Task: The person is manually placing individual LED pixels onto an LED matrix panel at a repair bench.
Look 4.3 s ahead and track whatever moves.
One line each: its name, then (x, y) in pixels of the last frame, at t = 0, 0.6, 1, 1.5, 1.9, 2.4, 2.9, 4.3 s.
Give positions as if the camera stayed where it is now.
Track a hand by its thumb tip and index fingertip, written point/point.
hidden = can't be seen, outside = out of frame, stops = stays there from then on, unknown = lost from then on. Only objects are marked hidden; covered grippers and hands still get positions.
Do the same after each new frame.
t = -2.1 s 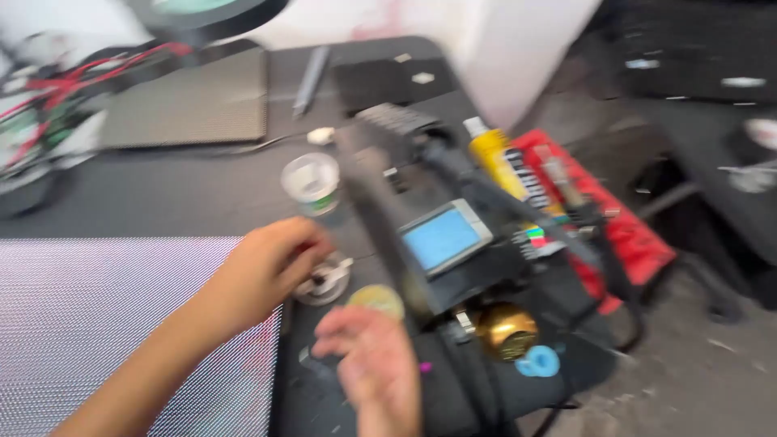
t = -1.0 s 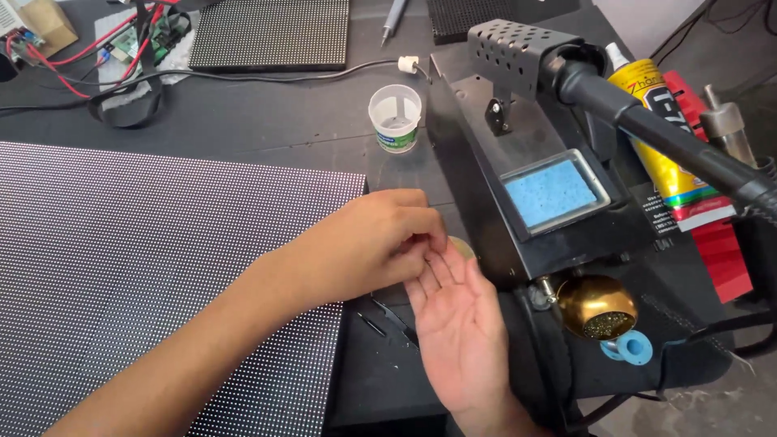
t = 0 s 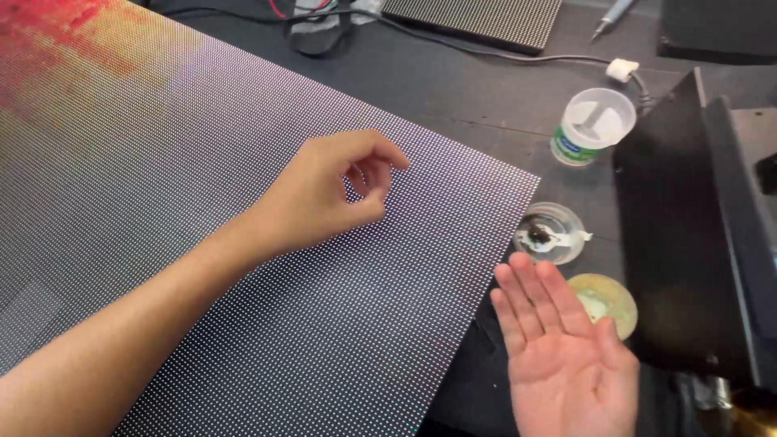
left hand: (380, 193)/(406, 173) (478, 326)/(495, 323) (474, 340)/(498, 292) (470, 308)/(494, 279) (478, 310)/(493, 278) (493, 403)/(513, 378) (408, 226)/(421, 184) (400, 218)/(420, 206)
right hand: (605, 317)/(541, 268) (571, 341)/(467, 308) (567, 340)/(483, 308) (560, 336)/(479, 300) (562, 348)/(480, 306) (495, 357)/(494, 341) (529, 339)/(539, 333) (541, 340)/(552, 314)

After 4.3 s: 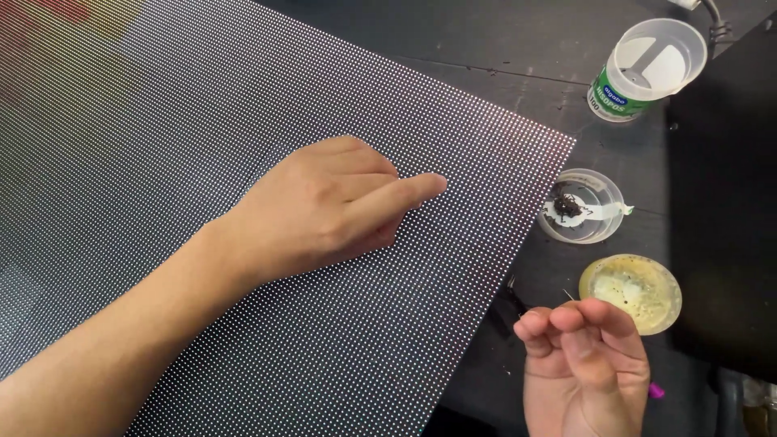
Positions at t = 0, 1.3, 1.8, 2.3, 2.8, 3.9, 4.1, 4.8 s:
left hand: (405, 196)/(430, 182) (609, 356)/(544, 338) (402, 154)/(413, 165) (435, 201)/(467, 174) (374, 176)/(378, 127) (365, 173)/(386, 167) (360, 174)/(391, 167) (360, 172)/(394, 155)
right hand: (572, 335)/(587, 307) (572, 338)/(556, 284) (573, 330)/(566, 289) (570, 328)/(560, 295) (576, 330)/(558, 293) (576, 335)/(555, 296) (576, 334)/(554, 295) (599, 327)/(549, 286)

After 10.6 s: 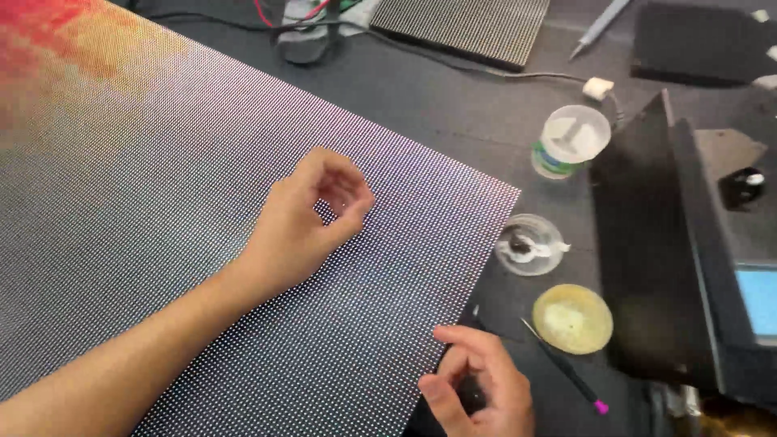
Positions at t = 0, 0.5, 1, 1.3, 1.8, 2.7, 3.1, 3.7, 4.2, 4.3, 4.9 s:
left hand: (371, 204)/(363, 185) (370, 209)/(372, 189) (378, 214)/(384, 180) (376, 214)/(401, 203) (397, 241)/(416, 226) (391, 226)/(410, 211) (382, 203)/(392, 175) (384, 198)/(392, 196) (390, 201)/(401, 192) (388, 203)/(403, 192) (379, 215)/(384, 212)
right hand: (423, 373)/(436, 333) (419, 376)/(425, 341) (414, 384)/(427, 344) (419, 401)/(435, 348) (419, 397)/(432, 350) (439, 417)/(441, 357) (423, 407)/(437, 352) stops

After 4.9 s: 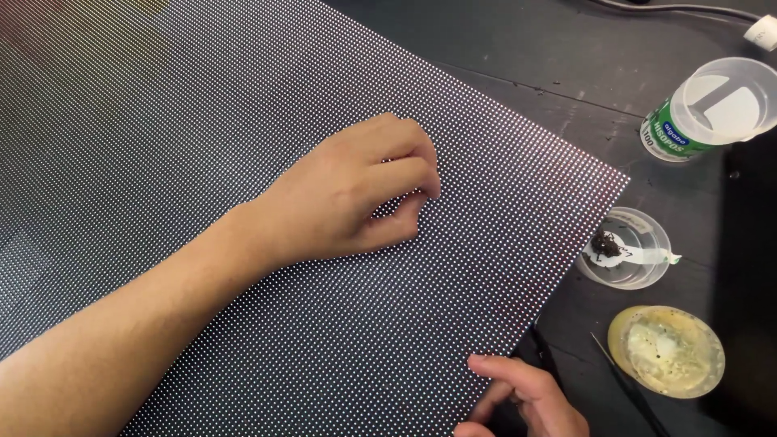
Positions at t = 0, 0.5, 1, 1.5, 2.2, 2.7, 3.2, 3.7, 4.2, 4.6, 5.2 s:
left hand: (422, 194)/(429, 192) (429, 209)/(423, 212) (428, 211)/(424, 210) (425, 214)/(418, 210) (416, 156)/(394, 153) (388, 109)/(393, 149) (443, 59)/outside (570, 269)/(575, 267) (628, 231)/(616, 242) (636, 219)/(625, 239) (650, 248)/(661, 246)
right hand: (447, 414)/(472, 355) (447, 419)/(470, 358) (445, 418)/(467, 360) (441, 414)/(465, 359) (437, 414)/(463, 353) (442, 408)/(464, 351) (445, 389)/(458, 349) (452, 420)/(462, 364) outside/(472, 388) (458, 435)/(466, 387) (458, 436)/(466, 383)

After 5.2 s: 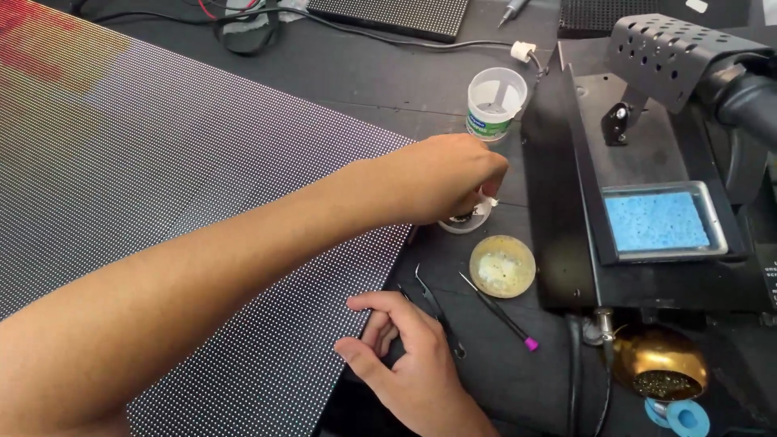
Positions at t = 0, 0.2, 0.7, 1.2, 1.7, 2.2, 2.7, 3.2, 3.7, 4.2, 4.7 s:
small clear plastic dish of tiny black parts: (465, 212) (465, 212) (465, 212) (465, 212) (465, 212) (465, 212) (465, 212) (476, 215) (468, 345) stops
left hand: (472, 197)/(479, 194) (456, 198)/(478, 198) (455, 268)/(485, 266) (449, 285)/(454, 277) (459, 260)/(478, 270) (458, 285)/(450, 284) (468, 185)/(472, 196) (465, 171)/(472, 188) (446, 293)/(448, 312) (443, 281)/(443, 297) (450, 299)/(453, 300)
right hand: (340, 340)/(346, 307) (340, 341)/(345, 307) (540, 274)/(471, 233) (543, 262)/(462, 243) (546, 260)/(448, 227) (571, 273)/(443, 226) (583, 279)/(472, 223) (584, 308)/(487, 249) outside/(582, 327) (599, 347)/(519, 306) (587, 339)/(509, 295)

